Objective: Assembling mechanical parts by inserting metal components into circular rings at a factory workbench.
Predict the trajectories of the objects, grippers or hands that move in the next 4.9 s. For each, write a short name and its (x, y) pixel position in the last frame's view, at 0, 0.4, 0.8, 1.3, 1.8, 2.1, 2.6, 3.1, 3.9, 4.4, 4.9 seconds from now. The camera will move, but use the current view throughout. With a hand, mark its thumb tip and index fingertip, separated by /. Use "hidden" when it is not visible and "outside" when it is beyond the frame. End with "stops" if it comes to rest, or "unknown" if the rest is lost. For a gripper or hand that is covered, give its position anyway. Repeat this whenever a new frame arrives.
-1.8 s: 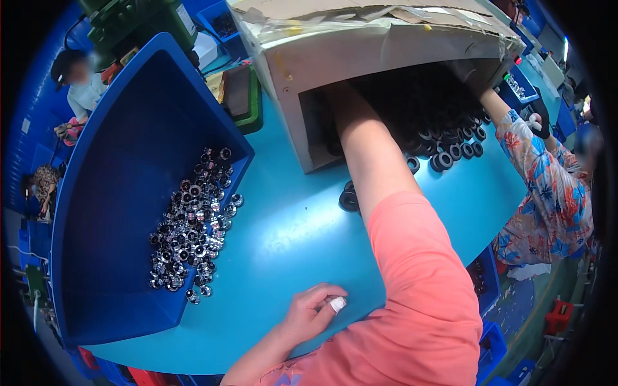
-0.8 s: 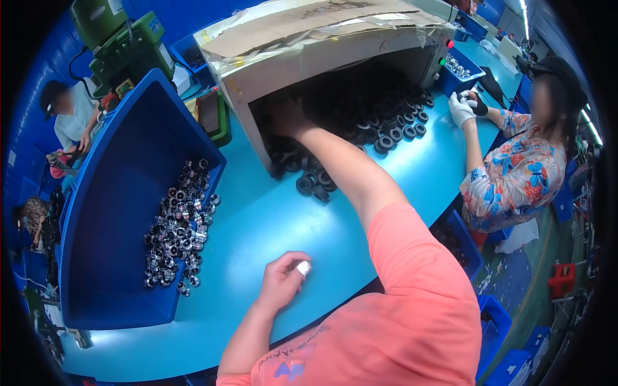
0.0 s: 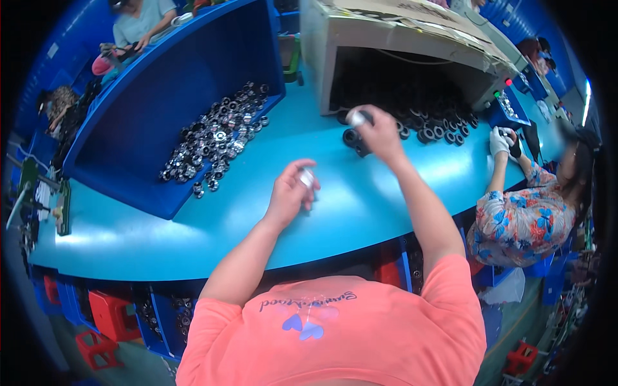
black rubber ring: hidden (264, 174) (267, 171) (276, 168) (277, 169) (272, 168) (278, 150) (281, 149) (287, 148) (288, 157) (260, 144)
left hand: (311, 178)/(315, 168) (254, 159)/(264, 152) (248, 152)/(272, 148) (252, 149)/(279, 140) (265, 156)/(281, 140) (264, 155)/(276, 138) (259, 151)/(265, 142) (282, 162)/(274, 146) (283, 158)/(284, 155) (281, 160)/(284, 160) (247, 148)/(258, 140)
right hand: (352, 125)/(351, 116) (289, 133)/(283, 110) (292, 70)/(299, 58) (294, 77)/(298, 78) (359, 113)/(366, 99) (313, 149)/(310, 129) (284, 157)/(275, 146) (293, 152)/(280, 149) (293, 148)/(289, 152) (288, 157)/(289, 160) (271, 126)/(271, 116)

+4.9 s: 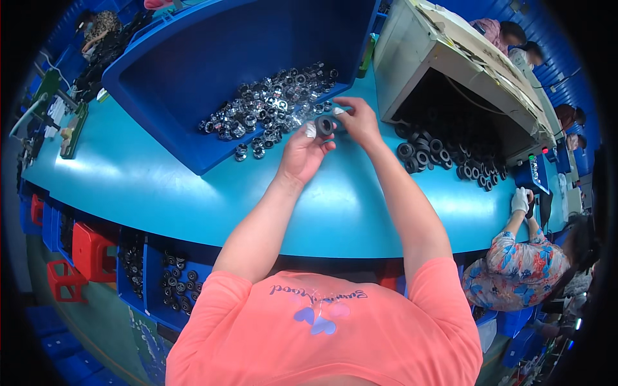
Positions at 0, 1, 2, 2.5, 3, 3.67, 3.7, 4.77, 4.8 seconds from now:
black rubber ring: (325, 126) (333, 133) (341, 140) (339, 141) (332, 141) (333, 140) (334, 138) (339, 141) (338, 141)
chrome hub insert: (337, 114) (355, 135) (349, 141) (344, 145) (333, 143) (333, 140) (334, 139) (339, 141) (340, 141)
left hand: (312, 126)/(324, 122) (322, 132)/(333, 128) (332, 138)/(339, 136) (342, 143)/(345, 135) (336, 141)/(338, 135) (335, 144)/(336, 128) (337, 146)/(337, 128) (346, 155)/(343, 131) (346, 155)/(343, 132)
right hand: (335, 113)/(336, 103) (356, 145)/(358, 133) (345, 150)/(351, 136) (347, 153)/(346, 138) (343, 153)/(339, 138) (342, 149)/(338, 138) (344, 147)/(339, 136) (352, 143)/(344, 137) (352, 143)/(344, 137)

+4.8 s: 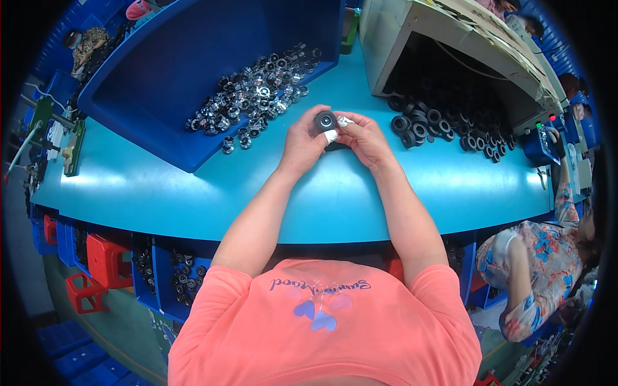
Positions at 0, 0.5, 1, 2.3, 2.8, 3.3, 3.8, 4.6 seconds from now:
black rubber ring: (325, 121) (315, 132) hidden hidden hidden hidden hidden hidden
chrome hub insert: (326, 121) (315, 131) hidden hidden hidden hidden hidden hidden
left hand: (335, 135)/(329, 110) (325, 149)/(315, 126) (184, 277)/(173, 258) (347, 178)/(351, 173) (346, 176)/(350, 172) (347, 170)/(351, 165) (347, 164)/(350, 160) (326, 138)/(317, 113)
right hand: (339, 121)/(332, 116) (354, 115)/(351, 114) (392, 58)/(393, 57) (380, 31)/(385, 24) (377, 28)/(383, 21) (401, 63)/(410, 50) (417, 93)/(429, 88) (331, 119)/(322, 122)

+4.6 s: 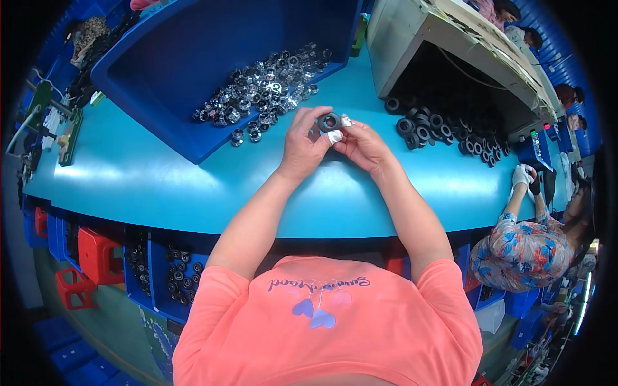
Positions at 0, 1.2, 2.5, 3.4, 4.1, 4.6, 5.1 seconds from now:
black rubber ring: (329, 123) (330, 121) (332, 125) (307, 110) (307, 114) (313, 115) (318, 118)
left hand: (338, 135)/(331, 111) (328, 128)/(329, 127) (332, 134)/(332, 132) (291, 109)/(302, 107) (291, 110)/(302, 108) (297, 112)/(311, 112) (308, 114)/(318, 118)
right hand: (343, 118)/(333, 120) (344, 116)/(337, 124) (336, 117)/(333, 130) (322, 100)/(322, 91) (333, 121)/(328, 103) (327, 125)/(330, 109) (326, 128)/(328, 113)

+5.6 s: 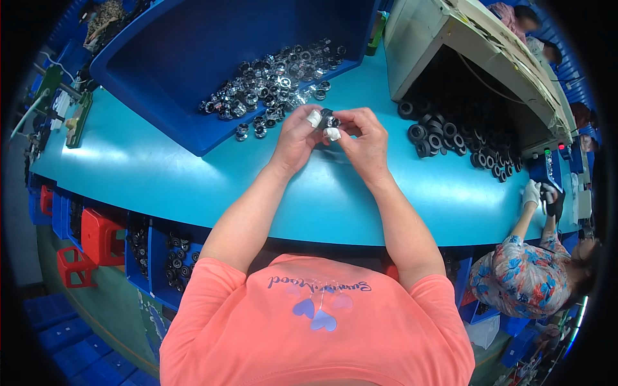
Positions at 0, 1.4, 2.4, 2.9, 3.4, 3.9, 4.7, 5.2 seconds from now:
left hand: (315, 114)/(326, 113) (322, 118)/(329, 107) (339, 136)/(335, 112) (338, 142)/(332, 118) (325, 135)/(322, 115) (328, 138)/(326, 120) (175, 257)/(161, 237) (328, 127)/(337, 116)
right hand: (335, 130)/(337, 116) (332, 134)/(328, 118) (342, 120)/(332, 123) (342, 120)/(331, 123) (336, 127)/(326, 121) (336, 129)/(329, 127) (409, 120)/(417, 107) (342, 146)/(345, 119)

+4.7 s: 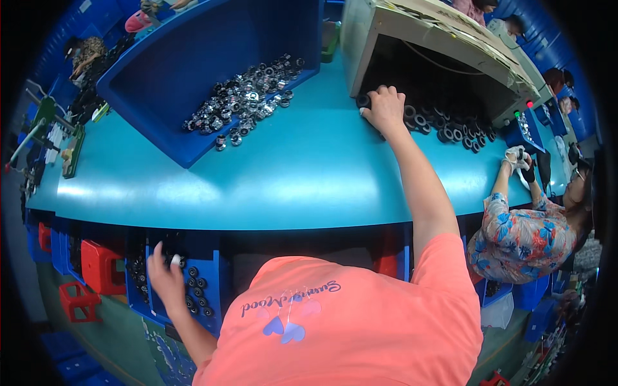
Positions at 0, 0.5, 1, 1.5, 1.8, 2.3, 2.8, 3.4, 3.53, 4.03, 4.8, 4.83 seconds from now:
black rubber ring: hidden (297, 123) (288, 118) (289, 120) (289, 123) (284, 123) (284, 122) (286, 122) (287, 121) (287, 126) (271, 114) (271, 112)
left hand: (171, 265)/(157, 245) (288, 124)/(295, 114) (280, 121)/(283, 111) (284, 122)/(285, 112) (288, 125)/(293, 118) (272, 120)/(289, 113) (269, 117)/(291, 112) (272, 119)/(288, 114) (275, 120)/(286, 112) (286, 128)/(280, 120) (257, 112)/(275, 107) (256, 111)/(276, 107)
right hand: (366, 110)/(371, 97) (302, 138)/(301, 114) (293, 129)/(287, 121) (298, 130)/(291, 122) (292, 135)/(293, 128) (290, 135)/(293, 113) (290, 137)/(293, 111) (296, 134)/(291, 113) (296, 132)/(292, 113) (299, 128)/(297, 113) (290, 109)/(288, 96) (289, 109)/(288, 96)

